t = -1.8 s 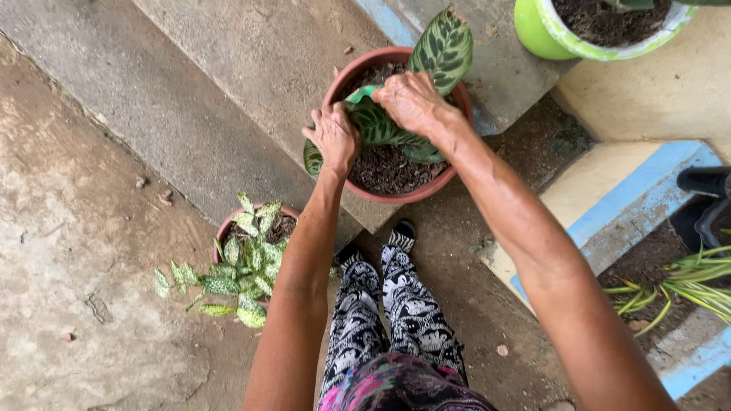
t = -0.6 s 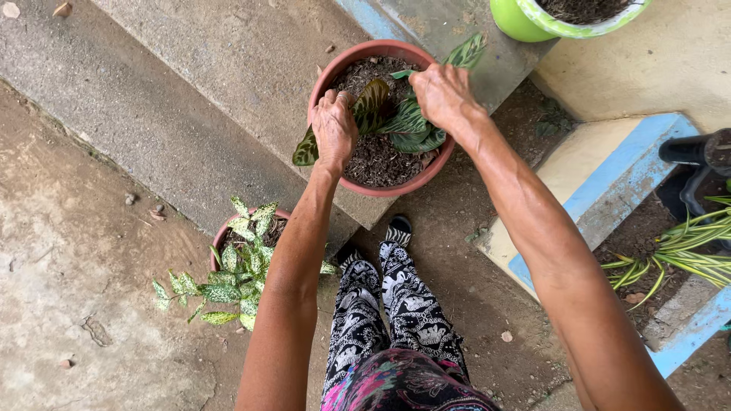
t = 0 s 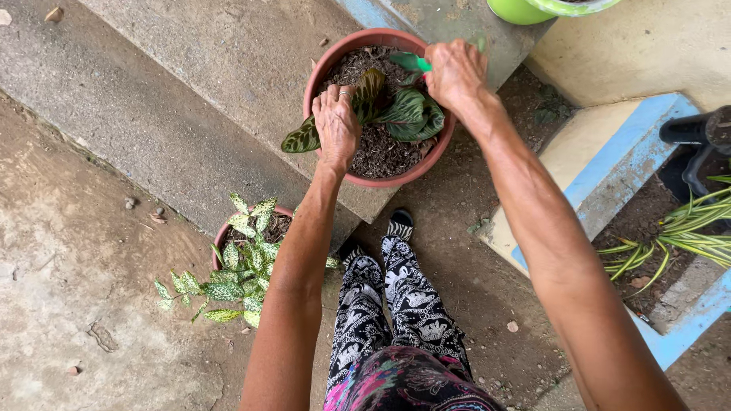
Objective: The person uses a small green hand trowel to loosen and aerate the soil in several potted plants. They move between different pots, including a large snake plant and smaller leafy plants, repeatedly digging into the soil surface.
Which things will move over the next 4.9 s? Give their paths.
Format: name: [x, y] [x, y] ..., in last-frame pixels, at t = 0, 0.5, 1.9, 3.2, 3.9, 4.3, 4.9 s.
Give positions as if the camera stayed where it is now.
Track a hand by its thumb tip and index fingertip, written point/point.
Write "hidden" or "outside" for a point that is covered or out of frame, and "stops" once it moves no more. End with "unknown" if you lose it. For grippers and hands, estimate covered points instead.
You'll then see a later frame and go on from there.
green hand trowel: [416, 63] [418, 119] [342, 379] [303, 321] [302, 310] [311, 309] [311, 319]
left hand: [344, 106]/[353, 89] [355, 129]/[358, 108] [333, 332]/[324, 322] [288, 302]/[267, 292] [279, 286]/[266, 280] [276, 282]/[262, 279] [255, 287]/[252, 280]
right hand: [448, 70]/[442, 75] [431, 142]/[431, 125] [373, 388]/[358, 381] [327, 338]/[316, 331] [323, 320]/[314, 318] [330, 316]/[322, 315] [329, 327]/[323, 323]

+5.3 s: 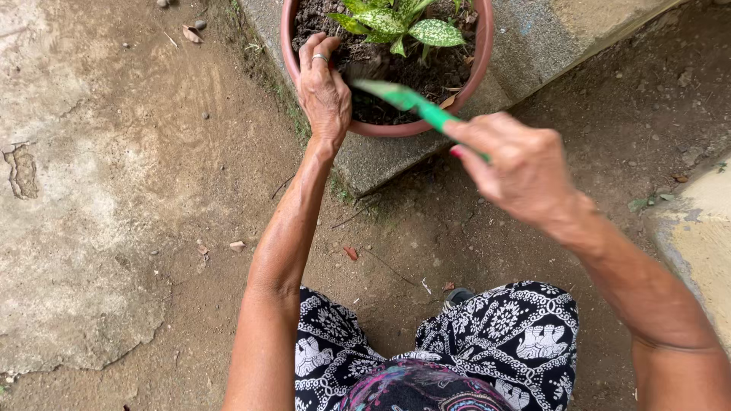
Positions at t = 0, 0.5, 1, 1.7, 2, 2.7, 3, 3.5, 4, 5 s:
green hand trowel: [425, 108] [431, 90] [414, 107] [387, 112] [410, 136] [418, 97] [474, 95] [491, 60] [482, 27] [486, 30]
left hand: [323, 67]/[335, 41] [316, 62]/[330, 39] [318, 61]/[336, 39] [314, 60]/[333, 32] [316, 60]/[331, 35] [346, 59]/[347, 24] [350, 59]/[343, 24] [361, 60]/[347, 26] [366, 56]/[348, 20] [373, 65]/[356, 31]
right hand: [453, 147]/[445, 122] [465, 144]/[460, 113] [444, 152]/[442, 133] [407, 151]/[402, 127] [440, 175]/[433, 154] [439, 128]/[438, 111] [521, 126]/[512, 106] [523, 83]/[517, 67] [509, 56]/[508, 39] [501, 60]/[502, 39]

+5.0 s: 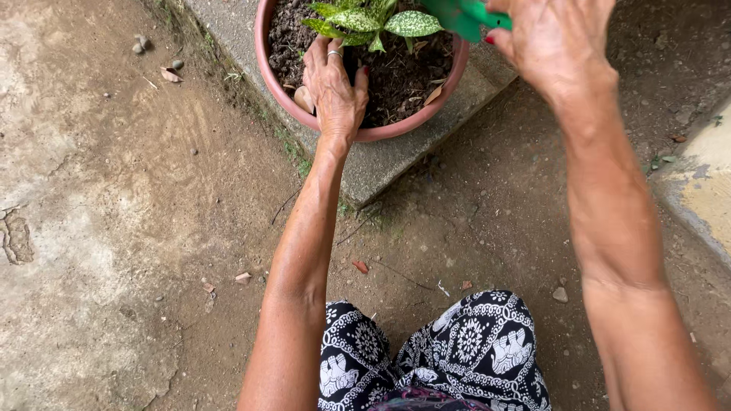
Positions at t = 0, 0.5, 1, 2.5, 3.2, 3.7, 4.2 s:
green hand trowel: [468, 14] [463, 14] [458, 15] [518, 20] [322, 63] [286, 64] hidden
left hand: [358, 70]/[336, 39] [359, 70]/[338, 38] [358, 69]/[338, 36] [327, 63]/[322, 31] [295, 87]/[286, 46] [297, 84]/[261, 50] [297, 81]/[262, 49]

